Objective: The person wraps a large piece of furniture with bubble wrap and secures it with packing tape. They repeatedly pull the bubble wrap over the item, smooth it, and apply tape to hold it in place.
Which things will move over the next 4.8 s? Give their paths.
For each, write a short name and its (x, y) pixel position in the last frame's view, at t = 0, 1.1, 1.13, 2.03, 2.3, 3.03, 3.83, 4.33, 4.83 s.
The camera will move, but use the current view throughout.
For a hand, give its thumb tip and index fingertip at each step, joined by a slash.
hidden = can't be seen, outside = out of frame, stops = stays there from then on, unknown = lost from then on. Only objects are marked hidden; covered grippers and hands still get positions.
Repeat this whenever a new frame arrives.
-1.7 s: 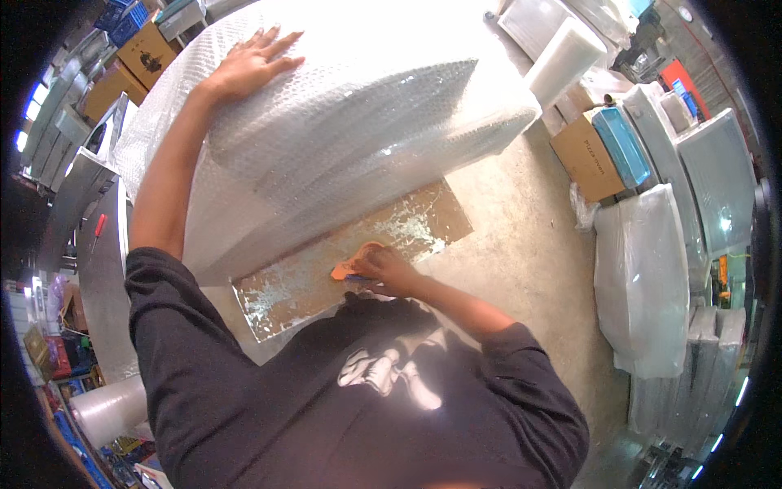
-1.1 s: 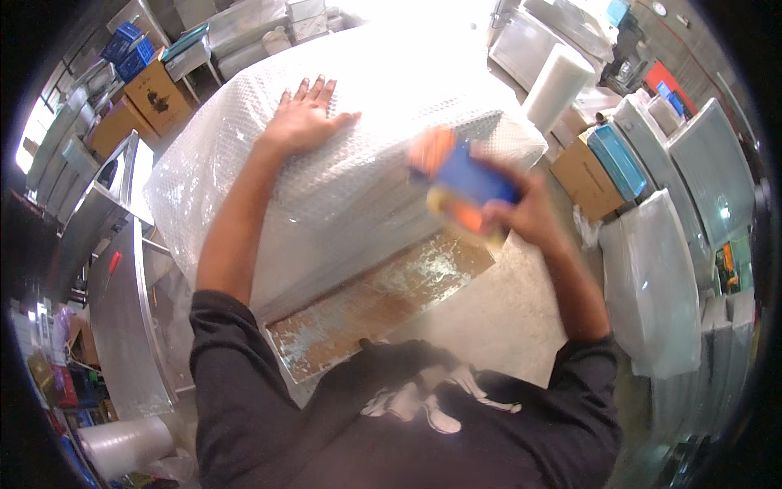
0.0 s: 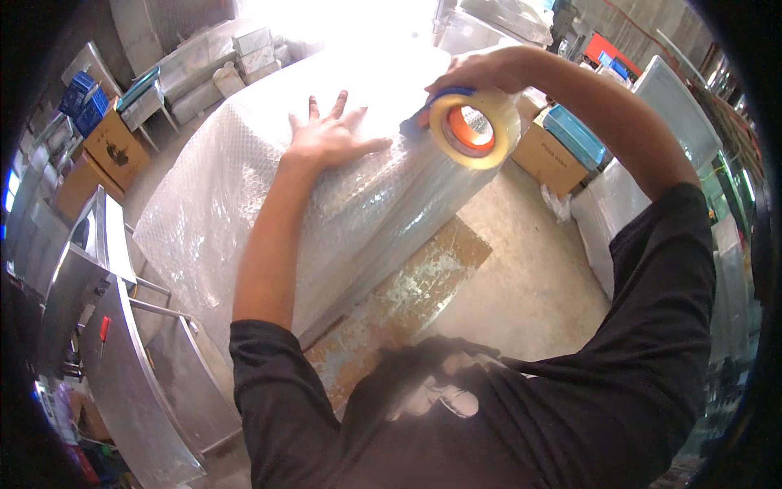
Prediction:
blue and orange tape dispenser: (467, 125) (490, 153) (489, 151) (508, 169) (517, 188) (517, 220) (512, 239) stops
left hand: (391, 149)/(356, 105) (412, 169)/(382, 105) (412, 170)/(382, 105) (409, 162)/(379, 103) (403, 174)/(376, 104) (410, 189)/(473, 165) (405, 175)/(454, 155) (409, 161)/(433, 155) (401, 227)/(421, 205)
right hand: (462, 111)/(423, 98) (479, 110)/(479, 135) (479, 111)/(479, 136) (507, 138)/(509, 161) (526, 173)/(520, 198) (532, 227)/(523, 243) (533, 254)/(520, 250) (526, 258)/(508, 249) (526, 253)/(508, 247)

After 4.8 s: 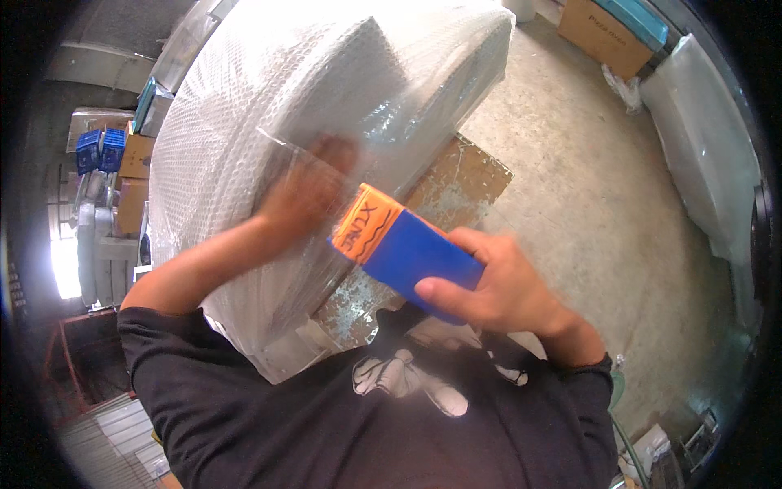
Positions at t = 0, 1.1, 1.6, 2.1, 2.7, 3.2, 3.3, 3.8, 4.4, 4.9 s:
blue and orange tape dispenser: (407, 251) (410, 240) (424, 231) (396, 234) (349, 199) (320, 165) (344, 201) (373, 268) (386, 232) (424, 208)
bubble wrap sheet: (312, 153) (316, 129) (304, 127) (297, 140) (285, 150) (288, 150) (282, 149) (293, 158) (291, 140) (259, 178)
left hand: (333, 206)/(354, 170) (327, 169)/(315, 160) (292, 166)/(281, 168) (269, 156)/(268, 158) (263, 156)/(267, 156) (266, 152)/(264, 154) (264, 146)/(259, 150) (246, 127)/(242, 136) (264, 144)/(270, 130) (307, 121)/(281, 114)
right hand: (422, 290)/(429, 251) (432, 276)/(442, 251) (449, 277)/(446, 250) (416, 301)/(436, 258) (284, 232)/(449, 218) (164, 216)/(468, 140) (263, 256)/(463, 197) (360, 287)/(428, 269) (351, 246)/(417, 216) (422, 164)/(449, 185)

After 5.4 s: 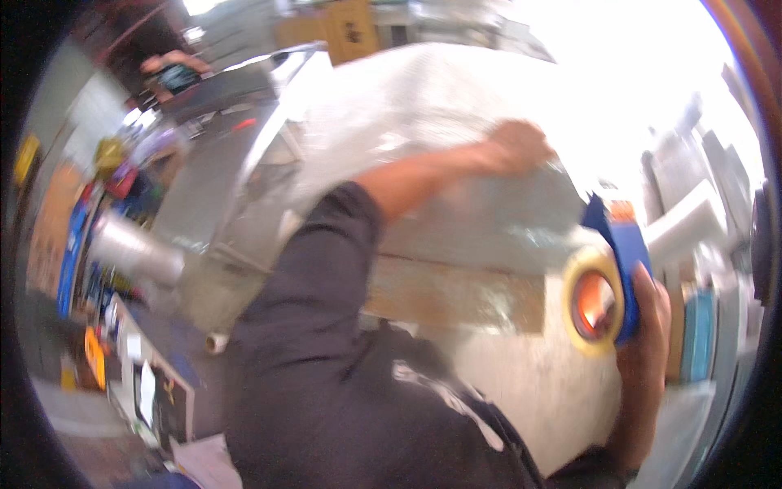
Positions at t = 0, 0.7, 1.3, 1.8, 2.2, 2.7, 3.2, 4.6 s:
blue and orange tape dispenser: (607, 271) (586, 286) (525, 292) (495, 235) (492, 236) (499, 268) (480, 264) (483, 316)
bubble wrap sheet: (446, 147) (471, 171) (481, 172) (479, 178) (465, 166) stops
left hand: (539, 157)/(534, 151) (525, 138)/(516, 117) (535, 148)/(527, 124) (523, 143)/(552, 136) (494, 172)/(556, 170) (494, 194)/(525, 210) (483, 188)/(514, 209) (506, 231)/(527, 213)
right hand: (642, 265)/(614, 287) (616, 279)/(584, 296) (522, 305)/(514, 308) (494, 243)/(485, 256) (489, 241)/(484, 253) (492, 277)/(495, 267) (476, 270)/(475, 272) (471, 312)/(494, 317)

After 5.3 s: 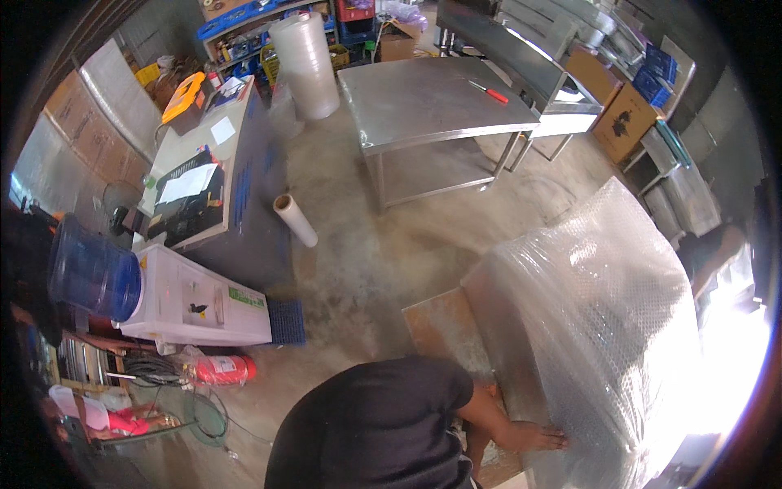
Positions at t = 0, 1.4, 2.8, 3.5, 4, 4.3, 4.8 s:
blue and orange tape dispenser: hidden (469, 412) (469, 412) (471, 404) (614, 463) (685, 364) (662, 401)
bubble wrap sheet: (593, 336) (593, 336) (593, 336) (593, 336) (601, 352) (596, 336) (598, 337)
small gray metal stool: hidden (412, 409) (441, 412) hidden hidden hidden hidden
left hand: (531, 450)/(561, 445) (307, 457)/(308, 449) (394, 403)/(394, 380) (624, 341)/(651, 330) (626, 325)/(640, 337) (624, 334)/(636, 344) (622, 337)/(634, 346)
right hand: (469, 405)/(484, 409) (428, 442)/(448, 434) (444, 445)/(451, 442) (457, 409)/(479, 416) (594, 477)/(635, 459) (694, 355)/(695, 341) (662, 392)/(664, 382)

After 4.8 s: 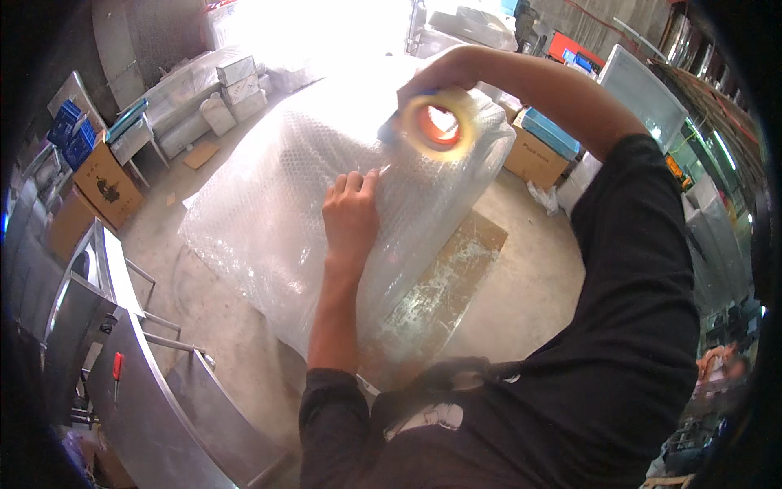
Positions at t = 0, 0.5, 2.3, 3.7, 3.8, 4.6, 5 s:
blue and orange tape dispenser: (430, 122) (478, 186) (489, 182) (452, 285) (444, 285) (536, 229) (532, 185)
bubble wrap sheet: (336, 202) (339, 193) (352, 213) (406, 157) stops
left hand: (365, 193)/(373, 173) (373, 188)/(371, 172) (409, 214)/(396, 222) (424, 265)/(438, 230) (416, 270)/(431, 233) (510, 216)/(496, 221) (522, 159)/(517, 163)
right hand: (423, 125)/(405, 123) (472, 160)/(471, 176) (486, 161)/(483, 189) (444, 278)/(458, 289) (437, 287)/(455, 288) (543, 236)/(534, 231) (540, 197)/(532, 190)

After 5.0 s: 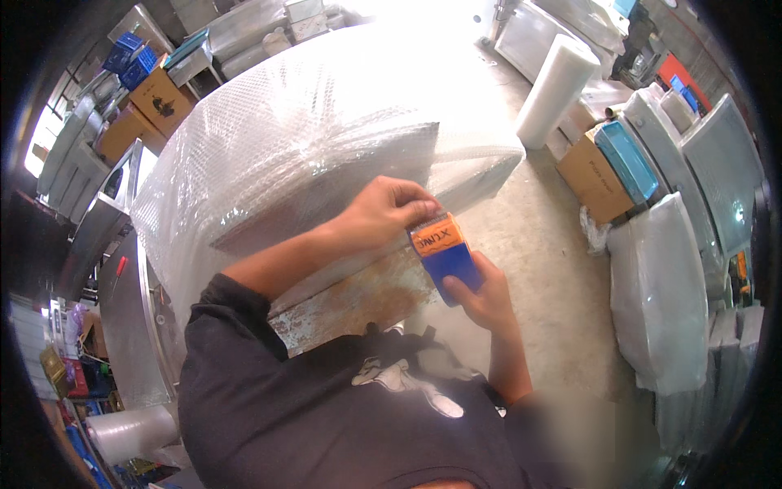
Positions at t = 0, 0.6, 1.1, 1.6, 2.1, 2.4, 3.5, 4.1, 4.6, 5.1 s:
blue and orange tape dispenser: (445, 256) (428, 157) (454, 174) (472, 178) (462, 200) (459, 210) (449, 230) (462, 230) (477, 220) (497, 200)
bubble wrap sheet: (330, 153) (330, 153) (330, 153) (330, 153) (330, 153) (330, 153) (361, 148) (341, 163) (339, 156) (340, 156)
left hand: (433, 212)/(436, 211) (337, 26)/(337, 28) (387, 74)/(370, 50) (397, 164)/(446, 112) (389, 173)/(465, 166) (387, 167)/(442, 168) (373, 172)/(374, 156) (385, 165)/(393, 160) (393, 168)/(399, 156) (394, 157)/(395, 154)
right hand: (445, 280)/(451, 260) (434, 159)/(436, 183) (462, 165)/(459, 194) (482, 162)/(474, 197) (474, 201)/(465, 224) (467, 216)/(462, 233) (460, 244)/(447, 243) (470, 244)/(465, 249) (489, 230)/(478, 239) (511, 193)/(493, 218)

